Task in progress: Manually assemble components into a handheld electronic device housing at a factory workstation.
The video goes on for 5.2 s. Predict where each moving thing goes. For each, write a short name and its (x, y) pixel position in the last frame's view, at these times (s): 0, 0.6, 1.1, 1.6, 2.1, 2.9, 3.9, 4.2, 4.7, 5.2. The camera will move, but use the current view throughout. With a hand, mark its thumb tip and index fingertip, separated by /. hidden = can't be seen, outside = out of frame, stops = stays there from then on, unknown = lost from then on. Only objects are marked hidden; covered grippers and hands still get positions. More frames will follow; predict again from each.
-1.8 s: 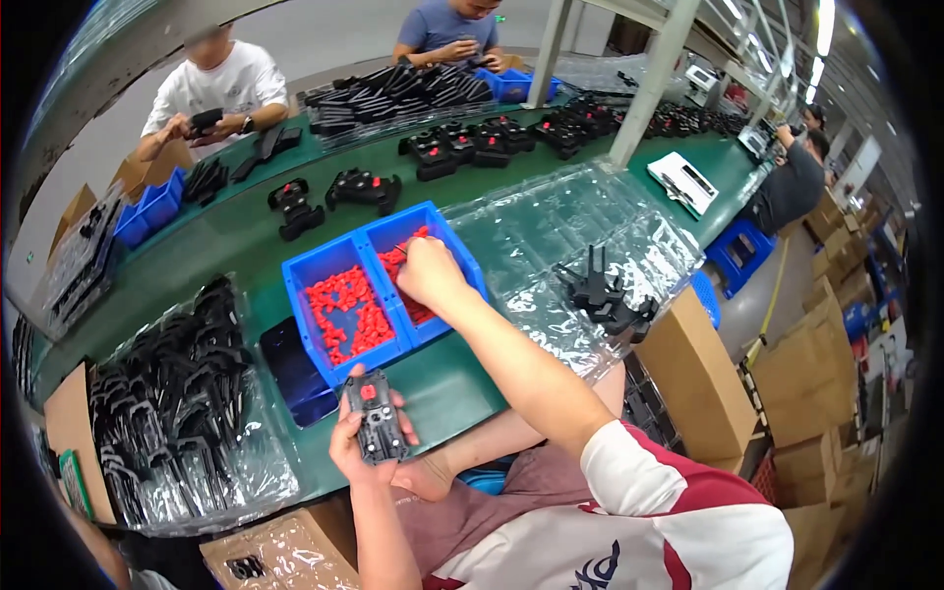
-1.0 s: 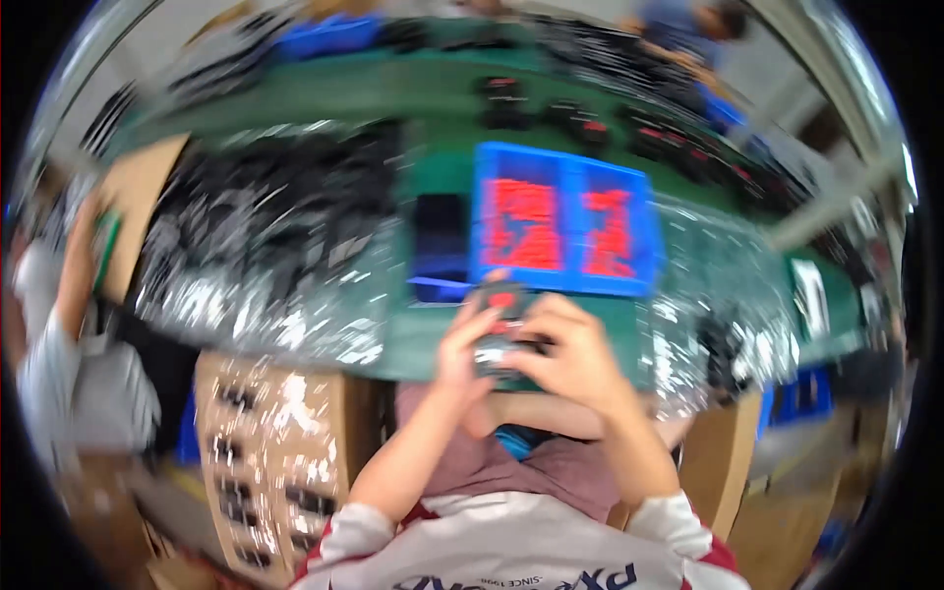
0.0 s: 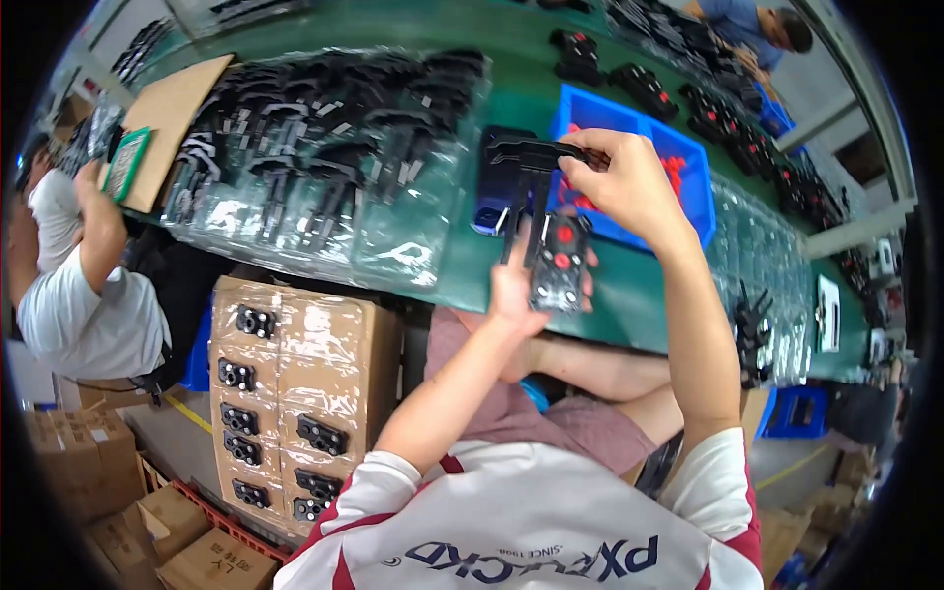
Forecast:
black holder housing: (561, 263) (571, 277) (572, 281) (569, 281) (566, 284) (576, 282) (584, 283) (576, 284) stops
small red gear: (562, 261) (572, 276) (574, 282) (570, 282) (566, 285) (577, 282) (587, 287) (579, 286) stops
black clamp arm with springs: (531, 171) (580, 232) (580, 235) (578, 234) (579, 236) (591, 235) (596, 238) (587, 234) stops
black tweezers: hidden (689, 291) (655, 343) (645, 364) (634, 352) (640, 343) (623, 344) (618, 351) (618, 349) (613, 336)
left hand: (547, 232)/(574, 217) (573, 254)/(585, 240) (574, 266)/(580, 244) (572, 263)/(580, 245) (567, 264)/(585, 254) (577, 263)/(593, 256) (587, 269)/(596, 255) (582, 267)/(592, 253) stops
right hand: (576, 172)/(573, 157) (655, 281)/(643, 283) (652, 326)/(624, 342) (621, 345)/(602, 341) (614, 350)/(602, 344) (634, 343)/(618, 338) (600, 332)/(589, 322) (602, 342)/(588, 337) (598, 345)/(582, 338) (601, 335)/(585, 328)

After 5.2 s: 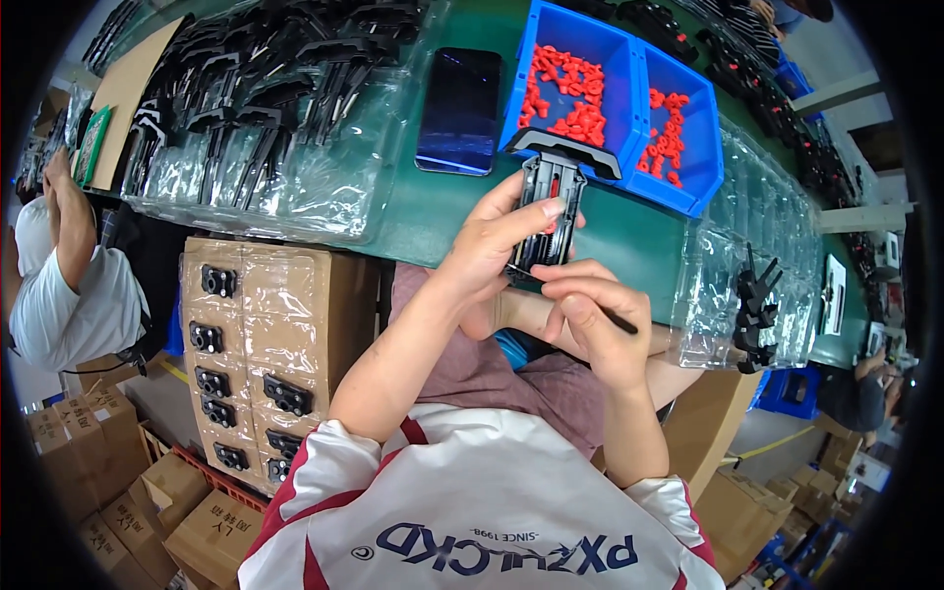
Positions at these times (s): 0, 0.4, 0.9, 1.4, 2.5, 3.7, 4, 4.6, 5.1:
black holder housing: (546, 226) (543, 222) (562, 220) (536, 223) (576, 216) (614, 283) (621, 295) (615, 288) (634, 287)
small red gear: (549, 227) (547, 224) (564, 223) (536, 223) (578, 215) (615, 285) (621, 297) (615, 290) (634, 289)
black clamp arm with springs: (561, 165) (559, 164) (579, 164) (550, 163) (586, 153) (632, 239) (638, 253) (629, 244) (651, 245)
black tweezers: (587, 301) (588, 299) (604, 292) (748, 345) (625, 309) hidden hidden hidden hidden
black lower clamp arm: hidden hidden hidden hidden (563, 283) (597, 342) (604, 351) (599, 340) (618, 340)
left hand: (552, 203)/(568, 185) (547, 204)/(564, 190) (569, 204)/(582, 189) (547, 223)/(563, 176) (563, 234)/(570, 170) (606, 283)/(617, 255) (612, 287)/(626, 254) (613, 272)/(624, 242) (633, 276)/(641, 242)
right hand: (571, 298)/(552, 287) (574, 293)/(553, 286) (589, 279)/(567, 274) (740, 312)/(736, 292) (594, 317)/(597, 298) (676, 425)/(673, 413) (629, 443)/(630, 442) (619, 439)/(616, 436) (639, 434)/(635, 430)

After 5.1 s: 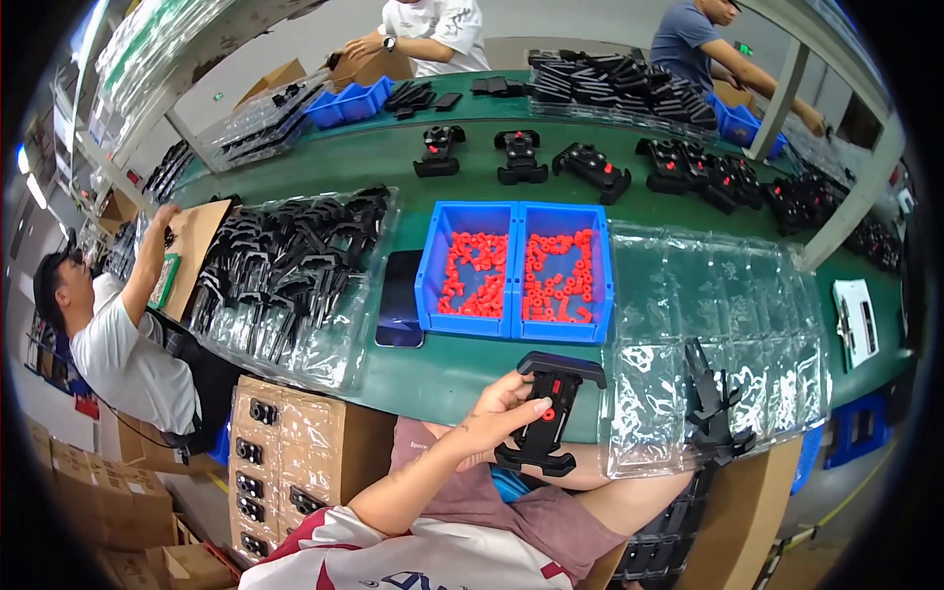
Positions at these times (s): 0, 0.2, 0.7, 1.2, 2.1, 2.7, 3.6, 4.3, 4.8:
black holder housing: (547, 413) (543, 413) (546, 412) (513, 466) (505, 489) (528, 490) (480, 479) (466, 488) (488, 490)
small red gear: (547, 414) (543, 415) (546, 416) (514, 467) hidden hidden hidden hidden hidden
black clamp arm with springs: (559, 375) (555, 375) (557, 374) (528, 430) (510, 457) (535, 462) (483, 460) (471, 457) (510, 462)
black lower clamp arm: (535, 459) (531, 459) (538, 458) (503, 506) (490, 523) (517, 521) hidden (452, 516) (459, 519)
black cover plate: hidden hidden (665, 582) (576, 512) (502, 490) (522, 491) (472, 482) (466, 490) (486, 491)
left hand: (542, 404)/(551, 374) (541, 407)/(549, 377) (538, 404)/(540, 380) (506, 463)/(512, 434) (491, 492)/(499, 458) (513, 495)/(521, 460) (461, 478)/(476, 441) (453, 464)/(465, 439) (380, 451)/(321, 372)
right hand: (675, 544)/(671, 541) (673, 536)/(669, 533) (660, 563)/(653, 556) (582, 491)/(586, 480) (515, 483)/(519, 470) (536, 481)/(538, 478) (478, 497)/(483, 475) (461, 517)/(473, 506) (457, 517)/(462, 507)

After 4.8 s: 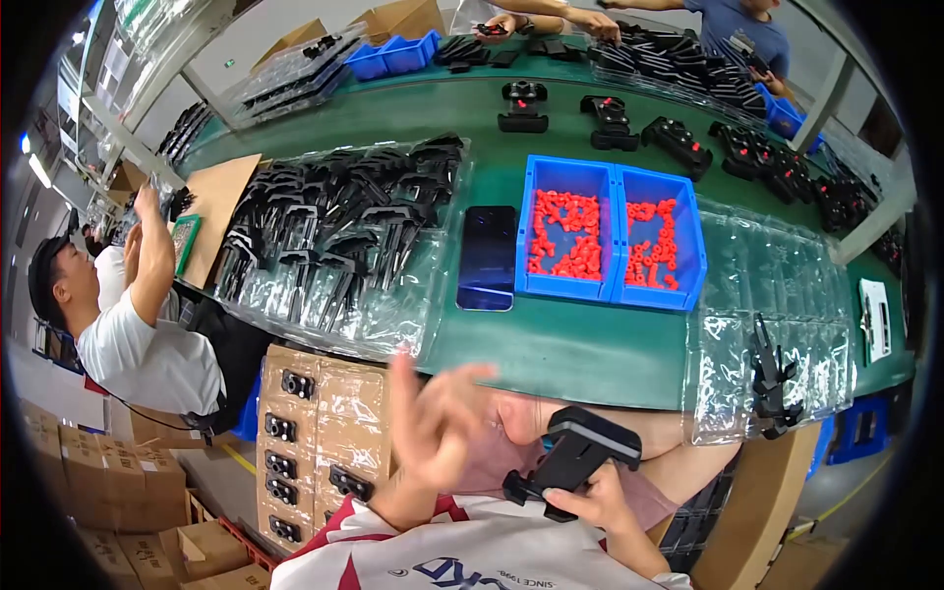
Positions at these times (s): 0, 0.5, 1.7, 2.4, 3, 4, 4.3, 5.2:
black holder housing: (569, 465) (560, 467) (548, 473) (525, 414) (559, 382) (541, 373) (550, 335) (586, 122)
black clamp arm with springs: (593, 435) (579, 435) (569, 434) (524, 381) (564, 343) (530, 320) (536, 273) (585, 104)
black tweezers: hidden hidden hidden hidden hidden (598, 422) (607, 392) (583, 352)
black lower clamp arm: (540, 497) (536, 499) (525, 518) hidden hidden (560, 416) (573, 388) (587, 141)
black cover plate: (568, 466) (560, 470) (550, 477) hidden hidden hidden hidden hidden
left hand: (488, 433)/(431, 346) (442, 419)/(404, 312) (499, 452)/(526, 374) (551, 443)/(532, 376) (567, 420)/(554, 360) (531, 403)/(524, 342) (502, 364)/(499, 320) (500, 346)/(504, 325)
right hand: (539, 495)/(541, 484) (542, 501)/(539, 483) (538, 514)/(528, 493) (553, 455)/(569, 425) (587, 412)/(592, 384) (589, 424)/(588, 398) (597, 392)/(595, 365) (551, 255)/(557, 249)

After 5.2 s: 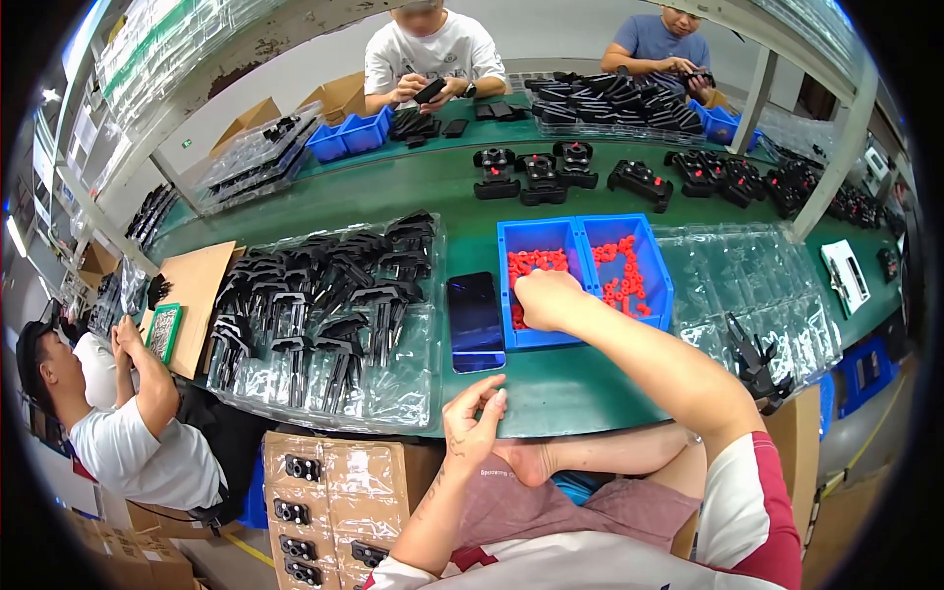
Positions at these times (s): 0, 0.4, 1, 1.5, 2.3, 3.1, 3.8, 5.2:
black holder housing: (302, 468) (302, 468) (302, 468) (302, 468) (302, 468) (368, 486) (575, 420) (538, 381)
small red button: hidden (552, 365) (561, 371) (569, 377) hidden hidden (587, 395) (534, 361)
left hand: (503, 398)/(502, 379) (503, 390)/(503, 372) (536, 423)/(482, 369) (499, 401)/(466, 364) (362, 462)/(367, 464) (347, 493)/(346, 479) (562, 414)/(571, 387) (526, 375)/(541, 339)
right hand: (532, 308)/(536, 301) (553, 365)/(557, 360) (566, 387)/(568, 382) (571, 385)/(568, 371) (583, 380)/(574, 371) (573, 383)/(568, 371) (592, 402)/(593, 385) (545, 307)/(545, 303)

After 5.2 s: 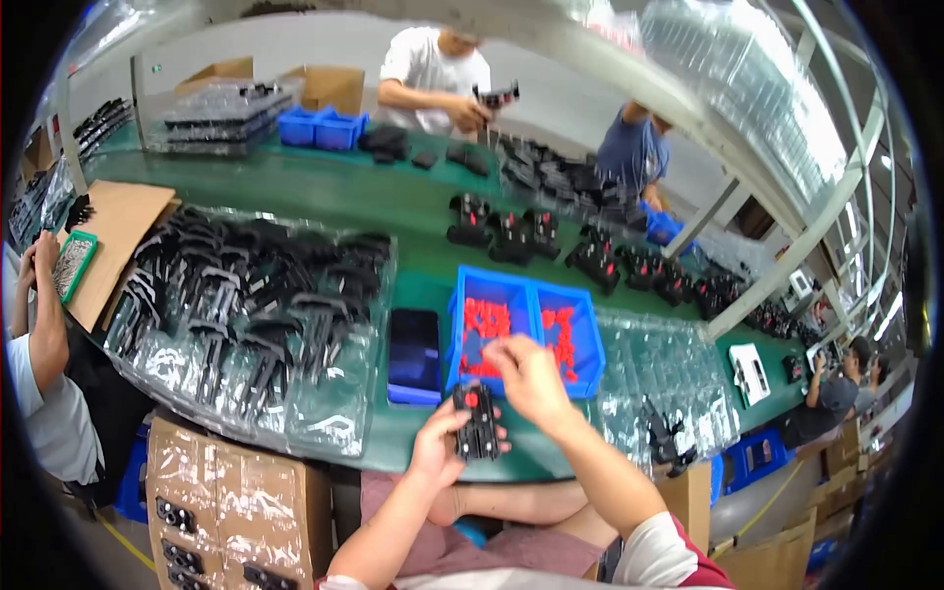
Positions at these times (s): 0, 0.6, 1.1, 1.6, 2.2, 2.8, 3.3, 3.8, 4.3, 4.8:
black holder housing: (475, 420) (480, 417) (478, 419) (469, 419) (472, 432) (467, 429) (483, 430) (494, 423) stops
black tweezers: hidden hidden (516, 414) (496, 416) (503, 393) (510, 370) (578, 418) (575, 463) (552, 471) (537, 467)
small red button: (470, 400) (480, 395) (479, 395) (471, 397) (472, 405) (464, 405) (481, 405) (491, 398) (481, 399) hidden
small red gear: hidden hidden (488, 411) hidden hidden (461, 429) (479, 431) (495, 425) hidden hidden
black clamp arm with springs: hidden (324, 311) (324, 311) (324, 311) (327, 303) (472, 374) (475, 393) (488, 380) (477, 383) (475, 377)
left hand: (464, 413)/(478, 380) (467, 410)/(486, 382) (469, 404)/(485, 388) (468, 410)/(480, 386) (468, 423)/(484, 397) (454, 413)/(477, 389) (482, 418)/(492, 400) (488, 413)/(488, 394) (491, 416)/(489, 400) (492, 406)/(488, 394)
right hand: (495, 351)/(494, 347) (558, 345)/(555, 338) (492, 418)/(492, 403) (485, 430)/(478, 417) (374, 297)/(383, 289) (505, 373)/(500, 356) (558, 416)/(543, 429) (570, 457)/(554, 468) (542, 475)/(529, 474) (525, 477)/(515, 472)

